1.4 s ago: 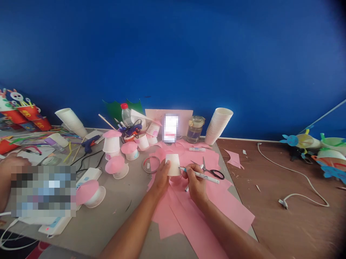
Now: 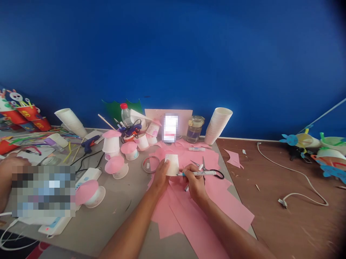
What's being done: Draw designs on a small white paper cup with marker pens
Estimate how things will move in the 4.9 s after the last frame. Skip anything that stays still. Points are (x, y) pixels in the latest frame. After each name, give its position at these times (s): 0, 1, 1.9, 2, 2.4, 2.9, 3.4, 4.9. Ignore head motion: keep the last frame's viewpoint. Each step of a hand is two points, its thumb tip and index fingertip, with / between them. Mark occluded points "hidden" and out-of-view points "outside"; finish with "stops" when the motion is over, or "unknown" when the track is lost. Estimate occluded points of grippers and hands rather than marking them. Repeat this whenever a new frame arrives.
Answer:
right hand: (184, 169)/(186, 176) (185, 169)/(186, 176) (185, 167)/(186, 174) (185, 168)/(186, 174) (188, 167)/(188, 173) (188, 167)/(187, 173) (188, 166)/(188, 172) (188, 164)/(185, 163)

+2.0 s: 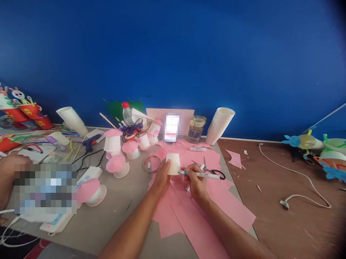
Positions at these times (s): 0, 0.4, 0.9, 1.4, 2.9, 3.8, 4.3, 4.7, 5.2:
white marker pen with teal band: (201, 175) (201, 173) (201, 174) (202, 173) (201, 177) (190, 181) (187, 180) (188, 181) (188, 177)
right hand: (187, 168)/(187, 174) (190, 167)/(190, 173) (189, 167)/(189, 173) (189, 166)/(190, 172) (190, 164)/(186, 163) (182, 172)/(183, 162) (179, 172)/(182, 162) (180, 171)/(182, 162) (182, 170)/(184, 161)

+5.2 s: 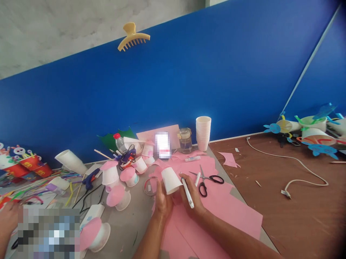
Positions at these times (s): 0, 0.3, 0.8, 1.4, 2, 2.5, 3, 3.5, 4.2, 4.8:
small white paper cup: (171, 180) (172, 179) (176, 174) (179, 171) (181, 169) (179, 173) (176, 177) (175, 176) (171, 180) (168, 179)
white marker pen with teal band: (187, 192) (189, 190) (193, 186) (197, 183) (198, 181) (195, 185) (192, 188) (189, 191) (193, 196) (193, 187)
left hand: (159, 178)/(171, 177) (163, 176)/(171, 176) (157, 175)/(166, 172) (168, 179)/(168, 175) (172, 179)/(172, 182) (173, 181)/(175, 180) (165, 178)/(175, 182) (178, 185)/(178, 183) (177, 184)/(174, 186) (172, 181)/(171, 187)
right hand: (180, 186)/(179, 176) (181, 184)/(181, 175) (186, 177)/(186, 169) (189, 174)/(189, 167) (190, 173)/(189, 167) unknown

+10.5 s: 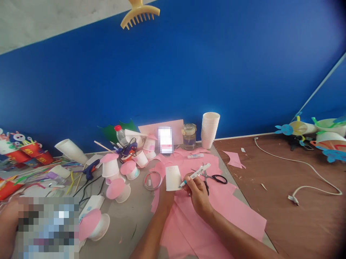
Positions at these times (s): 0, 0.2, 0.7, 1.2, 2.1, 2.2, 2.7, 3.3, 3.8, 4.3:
white marker pen with teal band: (196, 175) (195, 176) (195, 174) (205, 176) (187, 191) (187, 190) (185, 198) (197, 187) (196, 187) (199, 182)
left hand: (177, 180)/(177, 184) (177, 180)/(177, 183) (177, 180)/(177, 183) (176, 179)/(174, 184) (178, 180)/(174, 178) (179, 180)/(174, 174) (173, 182)/(175, 179) stops
right hand: (187, 175)/(185, 182) (186, 177)/(184, 183) (187, 176)/(185, 182) (193, 172)/(188, 171) (185, 185)/(180, 178) (187, 183)/(180, 178) (183, 190)/(177, 181) (188, 181)/(179, 186) (186, 181)/(180, 189) (191, 176)/(184, 181)

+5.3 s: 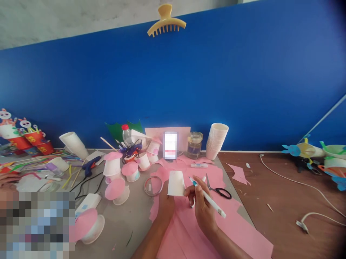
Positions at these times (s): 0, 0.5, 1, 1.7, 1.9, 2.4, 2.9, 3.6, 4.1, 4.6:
white marker pen with teal band: (208, 197) (193, 204) (189, 208) (200, 210) (201, 205) (198, 208) (200, 207) (201, 207) (203, 203) (203, 204)
right hand: (197, 187)/(192, 179) (190, 195)/(186, 186) (190, 196)/(179, 192) (192, 202)/(183, 191) (193, 193)/(189, 187) (188, 196)/(187, 190) (191, 196)/(188, 188) (192, 197)/(188, 190) stops

